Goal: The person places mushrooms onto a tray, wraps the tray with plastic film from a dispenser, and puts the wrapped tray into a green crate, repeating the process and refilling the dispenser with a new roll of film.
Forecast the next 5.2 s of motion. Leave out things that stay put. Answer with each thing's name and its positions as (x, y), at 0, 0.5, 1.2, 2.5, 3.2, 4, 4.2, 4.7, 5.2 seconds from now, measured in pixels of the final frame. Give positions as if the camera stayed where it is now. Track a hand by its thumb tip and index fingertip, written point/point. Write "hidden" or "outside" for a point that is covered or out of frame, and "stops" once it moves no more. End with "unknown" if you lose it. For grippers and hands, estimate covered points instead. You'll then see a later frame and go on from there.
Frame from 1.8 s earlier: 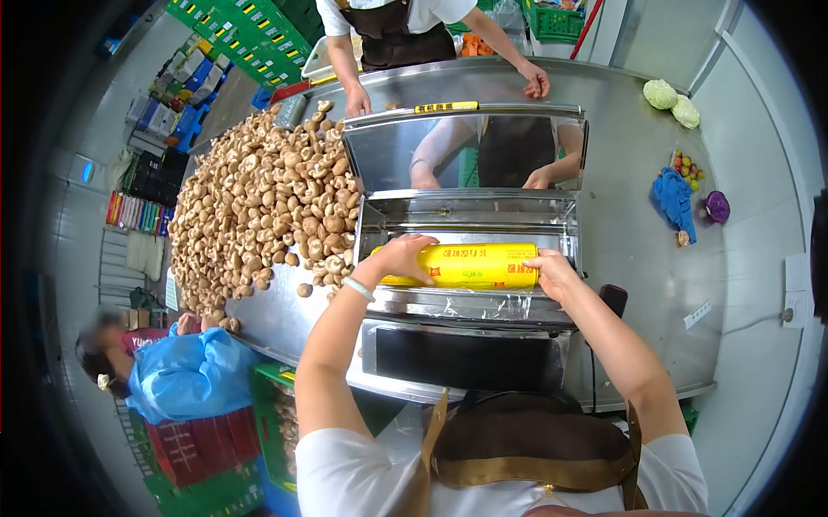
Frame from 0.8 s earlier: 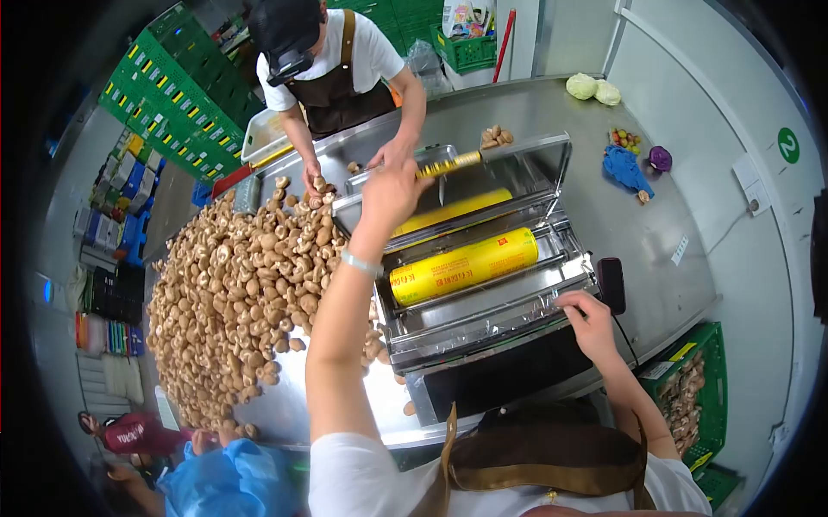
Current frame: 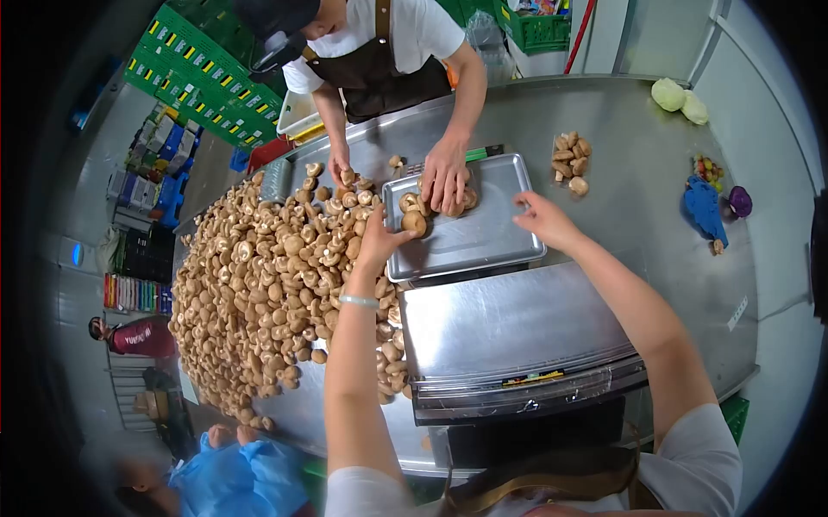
clear tray of mushrooms: (437, 203) (437, 203) (451, 205) (530, 334) (526, 323) stops
brown mushroom: (414, 224) (385, 197) hidden hidden hidden hidden hidden hidden hidden
sheet of clear plastic film: (524, 398) (524, 398) (524, 398) (524, 398) (524, 398) (537, 402) (540, 407) (525, 409) (537, 409)
left hand: (414, 230)/(385, 208) (394, 205)/(379, 193) (444, 223)/(416, 195) (529, 364)/(515, 321) (487, 361)/(479, 328) (459, 402)/(445, 402) (463, 376)/(442, 345) (432, 396)/(423, 391) (447, 419)/(445, 427)
right hand: (516, 219)/(516, 202) (502, 205)/(501, 190) (464, 211)/(465, 171) (550, 357)/(554, 314) (560, 368)/(561, 319) (608, 380)/(622, 375) (591, 356)/(609, 321) (614, 375)/(631, 347) (623, 393)/(625, 401)

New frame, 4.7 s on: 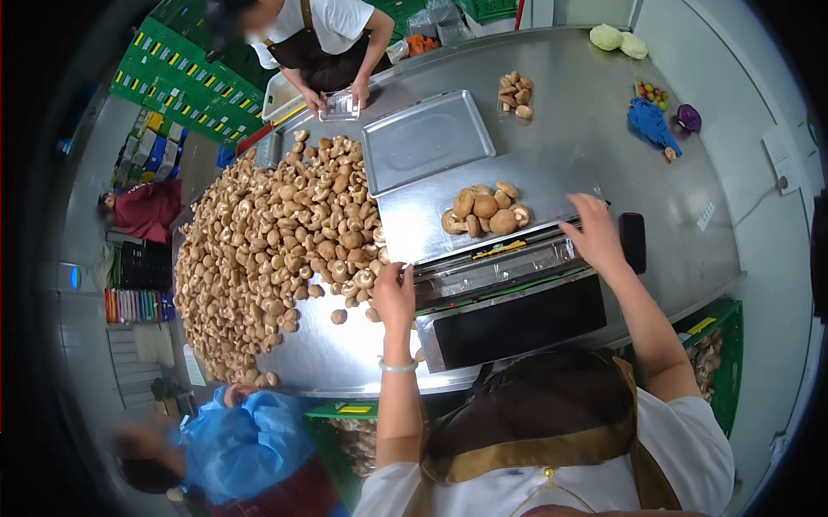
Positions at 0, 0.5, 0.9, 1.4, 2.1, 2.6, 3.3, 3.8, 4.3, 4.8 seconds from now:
clear tray of mushrooms: (485, 211) (485, 211) (485, 211) (497, 245) (528, 323) (539, 339) (591, 393) (615, 427) (676, 395) (660, 375)
sheet of clear plastic film: (494, 271) (502, 263) (478, 201) (494, 246) (526, 326) (538, 342) (591, 394) (644, 436) (679, 396) (662, 376)
left hand: (410, 270)/(402, 267) (421, 274)/(421, 286) (429, 178)/(427, 185) (451, 231)/(448, 237) (488, 315)/(479, 321) (467, 338)/(455, 341) (582, 381)/(591, 364) (648, 430)/(656, 417) (657, 370)/(657, 367) (640, 374)/(639, 369)
right hand: (565, 224)/(572, 196) (577, 236)/(583, 248) (513, 157)/(519, 160) (516, 210)/(521, 213) (550, 294)/(559, 302) (605, 323)/(605, 320) (561, 419)/(552, 409) (656, 459)/(663, 413) (706, 398)/(699, 392) (685, 380)/(675, 379)

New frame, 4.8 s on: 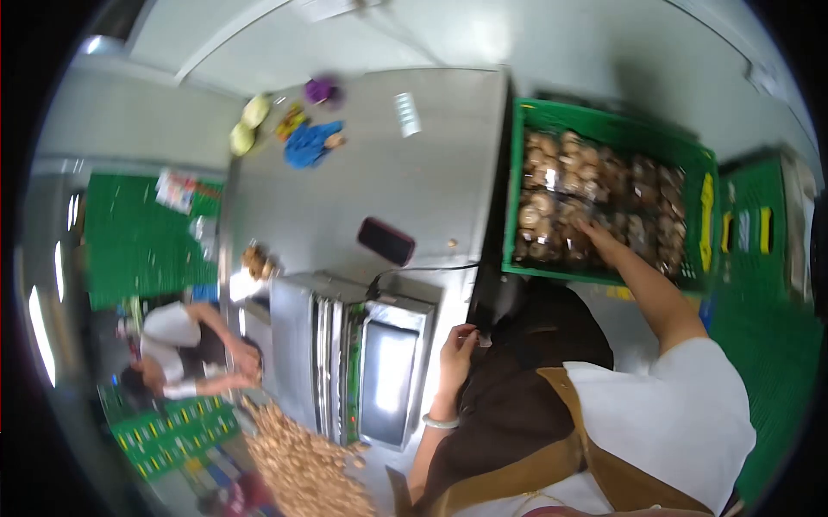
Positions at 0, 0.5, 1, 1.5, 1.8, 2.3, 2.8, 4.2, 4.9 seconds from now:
clear tray of mushrooms: (253, 364) (253, 364) (253, 364) (254, 361) (251, 363) (293, 374) (289, 380) (289, 382) (285, 386)
left hand: (475, 334)/(474, 327) (316, 405)/(318, 402) (258, 403)/(256, 402) (250, 375)/(242, 377) (248, 381)/(241, 385) (293, 400)/(279, 400) (286, 388)/(271, 384) (284, 404)/(278, 398) (310, 437)/(318, 441)
right hand: (577, 221)/(580, 221) (463, 264)/(451, 247) (268, 374)/(260, 368) (250, 368)/(242, 345) (250, 364)/(235, 346) (296, 371)/(281, 353) (283, 385)/(272, 374) (282, 367)/(272, 355) (310, 359)/(319, 357)

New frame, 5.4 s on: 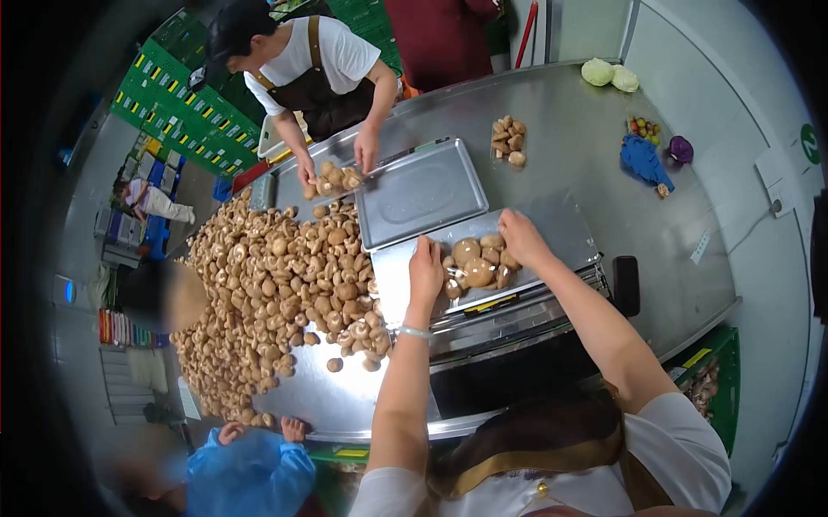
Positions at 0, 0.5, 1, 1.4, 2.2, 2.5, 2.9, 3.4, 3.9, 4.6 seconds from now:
clear tray of mushrooms: (479, 265) (491, 305) (517, 377) (519, 376) (582, 442) (631, 470) (695, 415) (690, 413) hidden hidden
sheet of clear plastic film: (474, 258) (490, 307) (514, 385) (522, 381) (594, 449) (659, 477) (710, 421) (698, 414) hidden hidden
left hand: (437, 245)/(432, 248) (447, 295)/(447, 295) (477, 366)/(471, 376) (468, 385)/(458, 388) (585, 423)/(591, 397) (657, 471)/(673, 449) (677, 435)/(680, 429) (672, 402)/(676, 398) (563, 329)/(564, 325) (356, 183)/(357, 188)
right hand: (500, 226)/(505, 223) (516, 273)/(520, 276) (542, 344)/(550, 348) (565, 352)/(569, 347) (577, 446)/(571, 438) (644, 430)/(644, 426) (712, 418)/(721, 401) (706, 410)/(702, 416) (728, 334)/(726, 327) (421, 192)/(424, 158)

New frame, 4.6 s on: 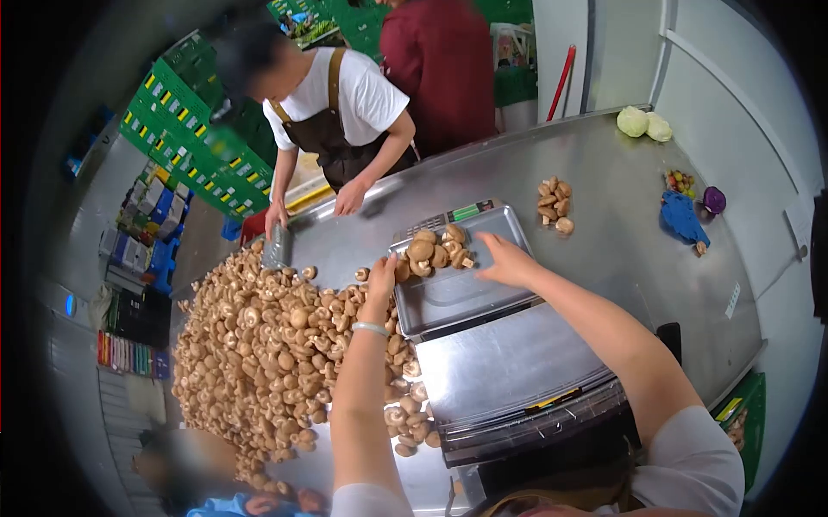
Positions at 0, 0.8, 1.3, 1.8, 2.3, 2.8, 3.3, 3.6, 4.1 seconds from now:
clear tray of mushrooms: (436, 252) (520, 328) (555, 368) (548, 370) (549, 366) (552, 374) (552, 374) (552, 374) (558, 406)
sheet of clear plastic film: hidden hidden (560, 424) (560, 424) (560, 424) (559, 424) (572, 436) (557, 361) (551, 401)
left hand: (391, 254)/(390, 258) (492, 342)/(469, 323) (537, 369)/(520, 338) (536, 367)/(522, 340) (557, 385)/(538, 346) (462, 445)/(451, 450) (482, 453)/(483, 462) (465, 353)/(472, 355) (509, 386)/(512, 384)
right hand: (477, 276)/(478, 234) (550, 351)/(555, 299) (573, 366)/(582, 320) (567, 365)/(567, 327) (559, 363)/(556, 336) (643, 377)/(648, 366) (651, 392)/(649, 400) (622, 300)/(618, 306) (580, 358)/(576, 359)

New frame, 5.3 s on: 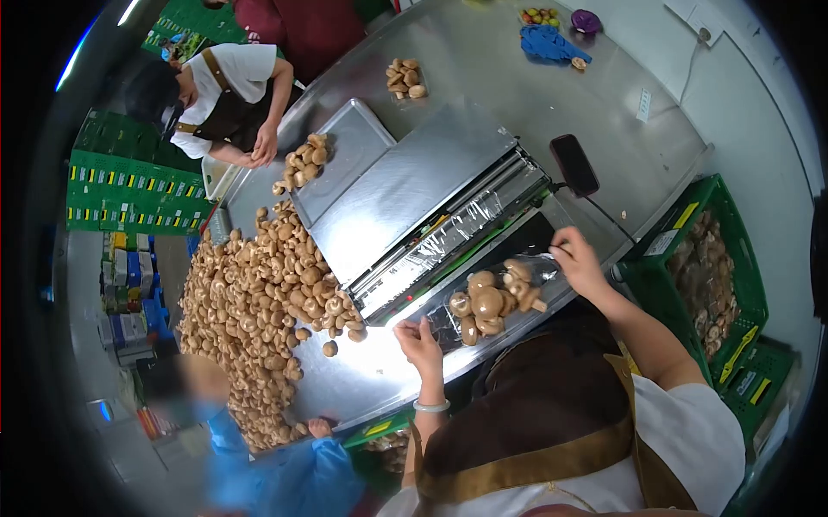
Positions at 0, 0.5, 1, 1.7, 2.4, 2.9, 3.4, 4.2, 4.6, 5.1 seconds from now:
clear tray of mushrooms: (497, 300) (555, 295) (603, 386) (669, 285) (728, 278) (720, 315) hidden hidden hidden hidden
sheet of clear plastic film: (497, 300) (555, 294) (606, 378) (665, 282) (723, 277) (716, 316) hidden hidden hidden hidden
left hand: (424, 316)/(418, 326) (524, 284)/(519, 262) (616, 377)/(630, 334) (663, 315)/(646, 287) (694, 292)/(692, 283) (706, 298)/(715, 292) (692, 308)/(697, 299) (266, 501)/(221, 505) (222, 488)/(210, 491) (229, 477)/(226, 481)
right hand: (551, 249)/(556, 241) (555, 292)/(552, 281) (591, 291)/(586, 285) (677, 251)/(664, 243) (739, 277)/(729, 267) (732, 315)/(723, 316) (699, 313)/(704, 309) (577, 238)/(572, 237) (493, 240)/(488, 240) (415, 300)/(407, 292)

